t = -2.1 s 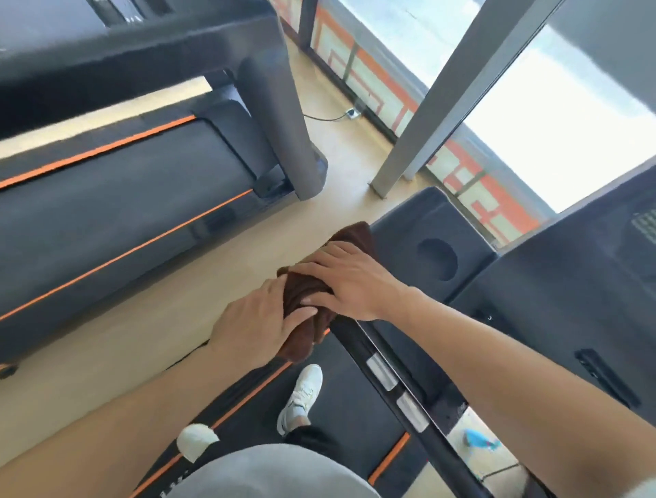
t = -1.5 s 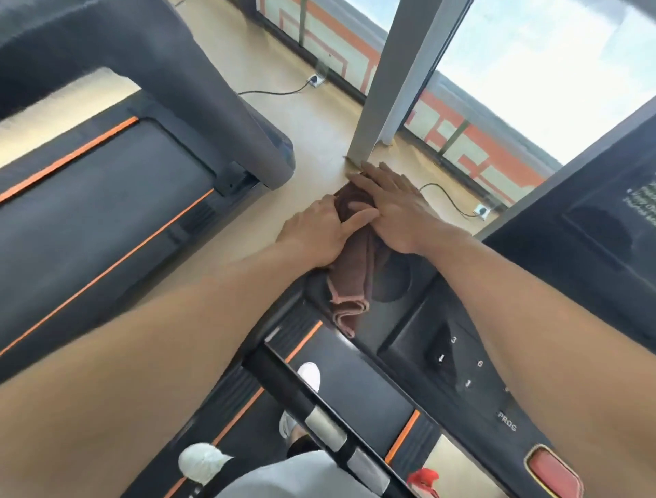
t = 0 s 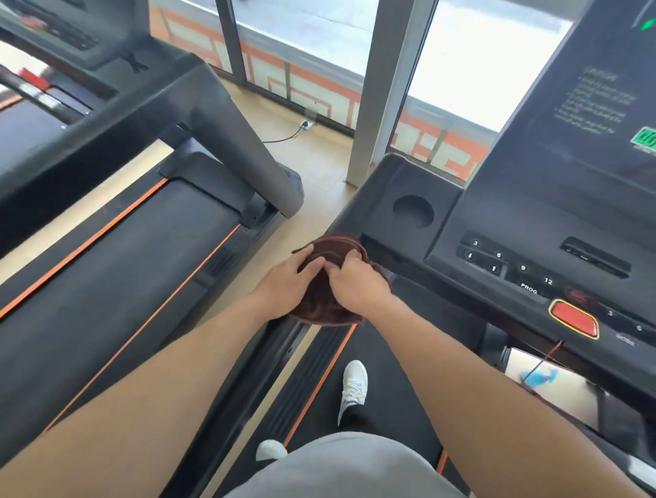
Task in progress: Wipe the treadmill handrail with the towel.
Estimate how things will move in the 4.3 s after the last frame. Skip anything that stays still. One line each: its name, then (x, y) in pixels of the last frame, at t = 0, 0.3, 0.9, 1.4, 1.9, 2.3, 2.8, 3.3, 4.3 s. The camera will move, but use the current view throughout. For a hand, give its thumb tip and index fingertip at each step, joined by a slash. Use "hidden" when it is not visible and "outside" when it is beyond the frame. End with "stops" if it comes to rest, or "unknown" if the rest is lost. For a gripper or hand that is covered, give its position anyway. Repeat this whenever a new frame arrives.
brown towel: (330, 282) (342, 265) (415, 245) (409, 231) (410, 240) (410, 239) (410, 228) (403, 203) (347, 273)
left hand: (322, 256)/(314, 243) (343, 244)/(347, 222) (415, 226)/(410, 205) (379, 187)/(378, 163) (358, 211)/(341, 192) (365, 212)/(348, 193) (355, 203)/(340, 190) (357, 205)/(338, 192) (276, 243)/(286, 248)
right hand: (330, 259)/(354, 253) (348, 256)/(344, 267) (437, 231)/(429, 207) (402, 224)/(404, 210) (407, 223)/(409, 214) (402, 229)/(408, 228) (373, 220)/(377, 200) (407, 147)/(413, 165) (341, 249)/(350, 266)

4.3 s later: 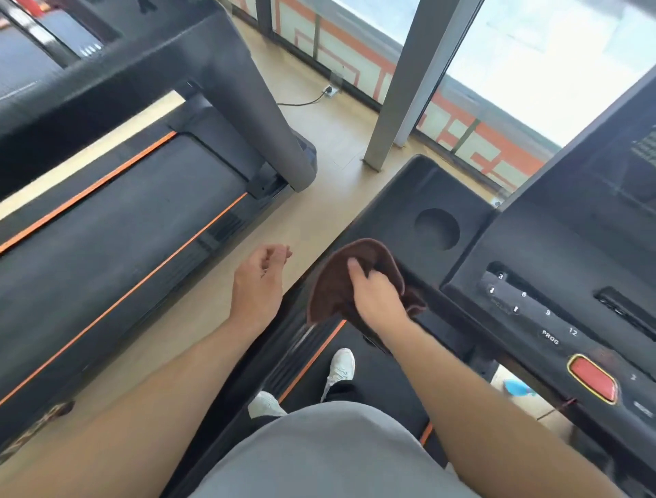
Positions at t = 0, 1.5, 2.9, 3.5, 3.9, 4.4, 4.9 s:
brown towel: (354, 285) (465, 403) outside outside outside outside outside
left hand: (280, 247)/(291, 252) (448, 438)/(464, 382) outside outside outside outside outside
right hand: (352, 261)/(358, 276) (479, 440)/(472, 388) outside outside outside outside outside

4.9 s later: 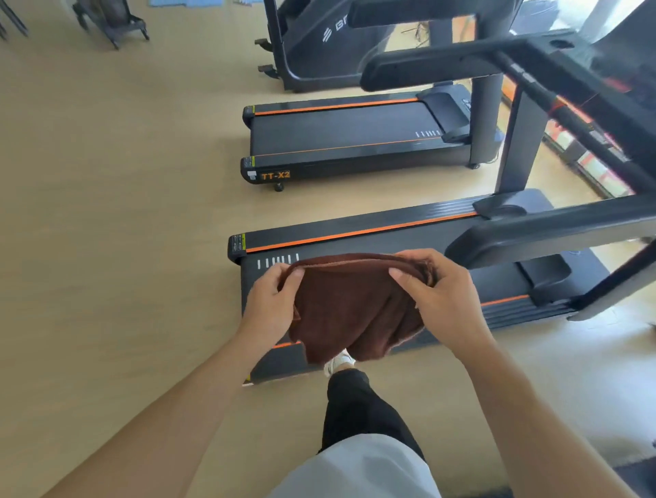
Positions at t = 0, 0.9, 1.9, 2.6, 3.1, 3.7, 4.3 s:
brown towel: (354, 305) (436, 149) (545, 222) (648, 203) (557, 214) (551, 167) (567, 197)
left hand: (299, 267)/(305, 279) (414, 137)/(424, 134) (555, 212)/(548, 238) (611, 193)/(614, 203) (558, 195)/(568, 203) (575, 161)/(563, 172) (534, 183)/(548, 184)
right hand: (393, 271)/(395, 259) (457, 143)/(460, 138) (560, 201)/(611, 213) outside (574, 204)/(568, 219) (592, 170)/(605, 145) (525, 194)/(534, 188)

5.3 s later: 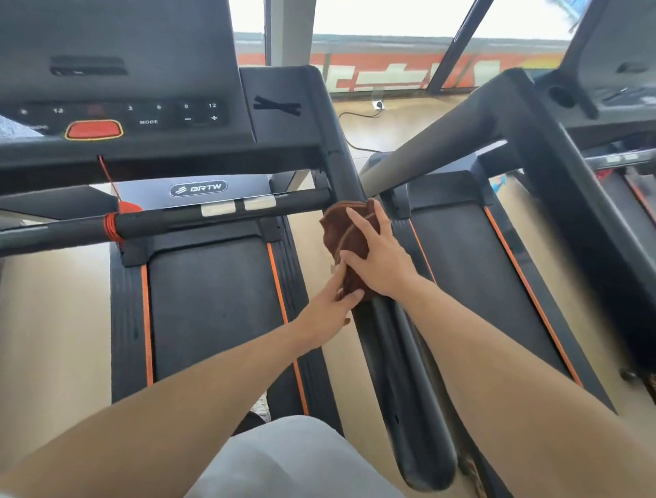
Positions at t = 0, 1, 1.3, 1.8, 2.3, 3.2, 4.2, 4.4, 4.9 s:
brown towel: (352, 246) (414, 419) (385, 335) (332, 208) (311, 133) (293, 123) (319, 132) (303, 95) (285, 83)
left hand: (363, 290)/(347, 251) (408, 438)/(411, 392) (383, 349)/(380, 307) (298, 203)/(297, 164) (280, 135)/(281, 106) (249, 136)/(260, 117) (283, 120)/(294, 101) (276, 102)/(280, 72) (245, 108)/(244, 77)
right hand: (343, 251)/(350, 211) (409, 433)/(433, 383) (389, 341)/(403, 298) (341, 205)/(341, 179) (318, 115)/(317, 92) (281, 137)/(266, 114) (315, 127)/(331, 99) (292, 80)/(317, 65) (266, 91)/(259, 66)

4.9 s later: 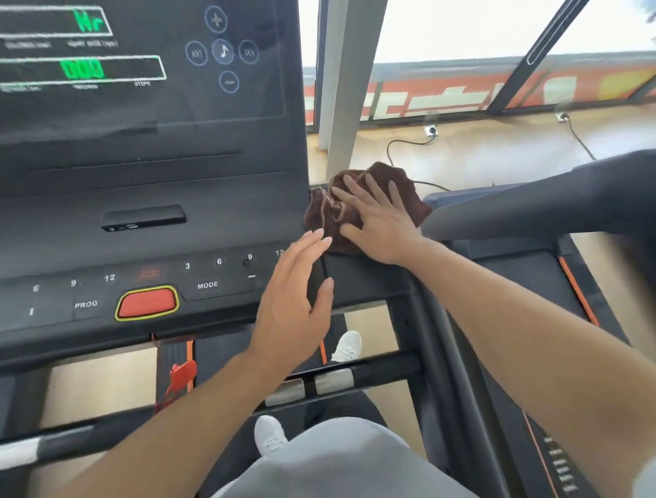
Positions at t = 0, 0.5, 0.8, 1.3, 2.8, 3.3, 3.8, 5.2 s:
brown towel: (364, 208) (405, 311) (401, 311) (412, 317) (233, 410) (233, 406) (248, 404) (294, 390)
left hand: (324, 278)/(325, 239) (349, 369)/(353, 323) (331, 392)/(333, 349) (328, 430)/(327, 384) (158, 463)/(162, 454) (160, 411)/(153, 381) (154, 399)/(134, 370) (194, 405)/(197, 369)
right hand: (341, 221)/(334, 186) (407, 345)/(428, 286) (386, 328)/(438, 275) (422, 329)/(421, 288) (265, 392)/(290, 323) (177, 431)/(196, 395) (238, 430)/(229, 403) (296, 416)/(251, 380)

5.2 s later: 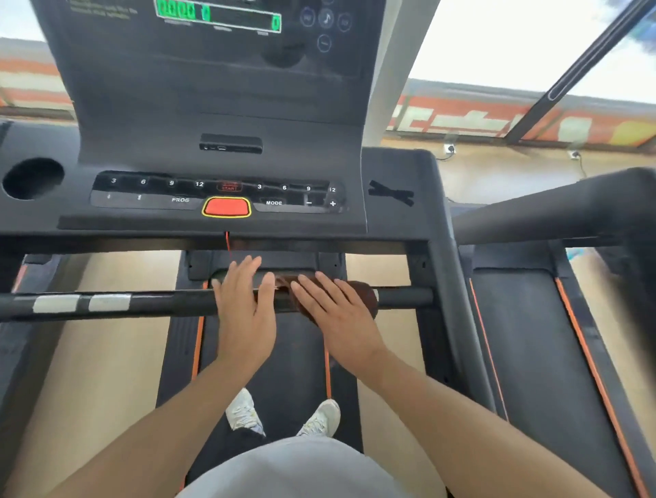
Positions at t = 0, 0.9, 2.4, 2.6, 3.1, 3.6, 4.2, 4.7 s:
brown towel: (330, 298) (271, 378) (138, 312) (22, 322) (98, 316) (158, 308) (22, 320) (12, 329)
left hand: (264, 276)/(262, 260) (264, 323)/(256, 339) (38, 338)/(32, 328) outside (32, 411)/(29, 406) (119, 353)/(115, 347) (2, 394)/outside outside
right hand: (326, 323)/(300, 280) (274, 388)/(272, 320) (87, 338)/(111, 301) outside/(12, 297) (51, 335)/(92, 327) (182, 315)/(162, 287) (16, 326)/(2, 280) outside/(9, 312)

